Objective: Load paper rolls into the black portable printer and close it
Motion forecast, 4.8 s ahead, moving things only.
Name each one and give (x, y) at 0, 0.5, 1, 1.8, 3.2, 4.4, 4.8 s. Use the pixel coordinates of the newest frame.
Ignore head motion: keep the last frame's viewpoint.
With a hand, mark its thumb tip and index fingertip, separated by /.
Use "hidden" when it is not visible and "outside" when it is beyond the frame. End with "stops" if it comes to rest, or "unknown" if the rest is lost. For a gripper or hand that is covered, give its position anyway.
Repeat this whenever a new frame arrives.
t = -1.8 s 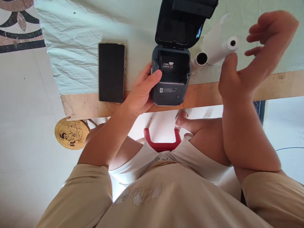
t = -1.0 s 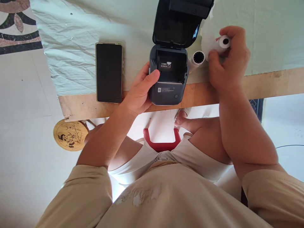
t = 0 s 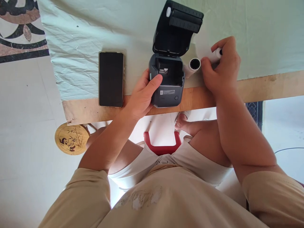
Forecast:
thick white paper roll: (212, 56) (222, 48) (215, 79) (186, 94) (176, 102) (176, 109) (180, 105)
left hand: (160, 75)/(164, 69) (157, 79)/(157, 77) (174, 117)/(170, 74) (170, 105)/(168, 108) (175, 120)/(177, 106) (181, 134)/(187, 111) (179, 133)/(179, 87)
right hand: (207, 63)/(208, 53) (217, 61)/(231, 32) (231, 75)/(219, 57) (183, 101)/(186, 78) (176, 126)/(182, 89) (178, 124)/(177, 85) (182, 131)/(185, 88)

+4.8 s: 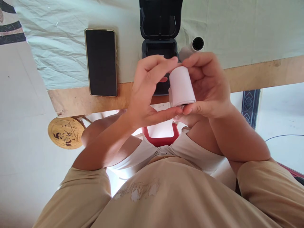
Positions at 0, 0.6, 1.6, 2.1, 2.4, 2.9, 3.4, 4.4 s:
thick white paper roll: (181, 87) (179, 87) (161, 81) (173, 95) (171, 96) (170, 98) (173, 94) (172, 92)
left hand: (180, 120)/(181, 64) (180, 117)/(176, 67) (152, 107)/(149, 46) unknown
right hand: (183, 117)/(187, 68) (186, 117)/(185, 69) (188, 100)/(174, 74) (197, 95)/(183, 69) (195, 78)/(176, 73) (172, 98)/(176, 76) (174, 98)/(177, 78) (174, 100)/(184, 83)

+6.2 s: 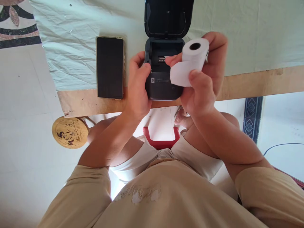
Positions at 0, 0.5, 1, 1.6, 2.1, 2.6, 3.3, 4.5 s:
black portable printer: (164, 65) (165, 69) (167, 70) (167, 71) (167, 71) (165, 70) (164, 69) (169, 71)
thick white paper roll: (194, 58) (207, 56) (231, 45) (215, 35) (174, 60) (166, 69) (165, 70) (170, 82)
left hand: (147, 61)/(150, 54) (152, 66)/(159, 58) (158, 69)/(160, 55) (158, 67)/(161, 58) (161, 70)/(157, 53) (154, 66)/(156, 53) (165, 82)/(155, 53) (171, 89)/(150, 43)
right hand: (188, 75)/(199, 52) (212, 62)/(205, 39) (233, 47)/(230, 34) (201, 63)/(193, 19) (177, 68)/(171, 63) (176, 77)/(169, 82) (173, 86)/(173, 78) (185, 72)/(183, 62)

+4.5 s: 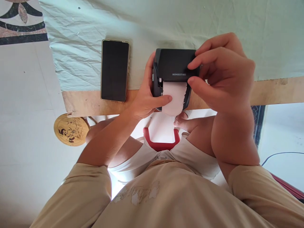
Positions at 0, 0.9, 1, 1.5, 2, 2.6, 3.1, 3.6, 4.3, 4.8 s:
black portable printer: (174, 79) (169, 85) (169, 85) (169, 85) (170, 82) (174, 80) (174, 79) (172, 77) stops
thick white paper roll: (174, 89) hidden hidden hidden hidden hidden (174, 88) (173, 79) (186, 79) (252, 42)
left hand: (175, 96)/(157, 50) (157, 79)/(167, 64) (157, 79)/(167, 65) (162, 83)/(164, 65) (150, 71)/(163, 67) (150, 70)/(163, 69) (151, 65)/(175, 67) (156, 71)/(172, 71) (159, 70)/(172, 72) (156, 69)/(170, 70)
right hand: (190, 81)/(189, 71) (184, 94)/(196, 50) (184, 94)/(196, 50) (184, 95)/(190, 50) (189, 86)/(195, 49) (180, 94)/(195, 48) (189, 81)/(198, 41) (200, 57)/(200, 59) (192, 87)/(193, 66) (242, 45)/(237, 38)

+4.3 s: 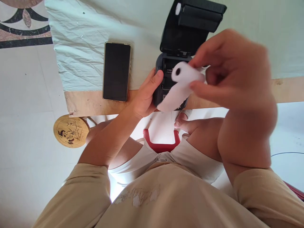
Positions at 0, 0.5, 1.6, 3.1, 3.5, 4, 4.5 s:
thick white paper roll: (187, 75) (248, 43) (227, 48) stops
thin white paper roll with wide black core: hidden (201, 64) (199, 63) (175, 79) (176, 78) (177, 76) hidden
left hand: (161, 70)/(173, 71) (158, 69)/(171, 70) (157, 69)/(173, 70) (163, 75)/(167, 70) (172, 89)/(166, 64) (173, 91)/(165, 65) (166, 80)/(165, 61)
right hand: (193, 85)/(193, 65) (239, 46)/(234, 40) (195, 73)/(193, 54) (180, 85)/(177, 86) (189, 85)/(190, 76) (199, 65)/(195, 47) (189, 86)/(188, 60)

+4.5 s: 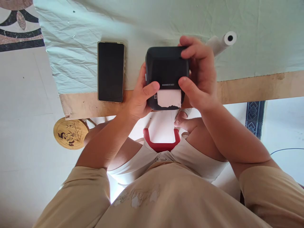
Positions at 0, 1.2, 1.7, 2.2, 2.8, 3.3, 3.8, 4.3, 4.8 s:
black portable printer: (167, 78) (168, 79) (168, 78) (174, 79) (174, 81) (172, 75) stops
thick white paper roll: (222, 44) (222, 44) (222, 44) (222, 44) (222, 44) (222, 44) (222, 44) (222, 44) (233, 32)
thin white paper roll with wide black core: hidden hidden hidden (176, 77) (178, 84) (216, 67) (207, 62) (200, 61) (200, 61)
left hand: (159, 80)/(159, 59) (146, 70)/(164, 69) (146, 69)/(162, 68) (157, 72)/(170, 71) (166, 77)/(174, 73) (155, 72)/(169, 74) stops
right hand: (183, 86)/(181, 58) (189, 79)/(183, 44) (177, 89)/(185, 40) (216, 51)/(216, 51) (180, 89)/(179, 79) (222, 60)/(214, 58) (197, 74)/(205, 55) (225, 64)/(245, 29) (228, 50)/(265, 6)

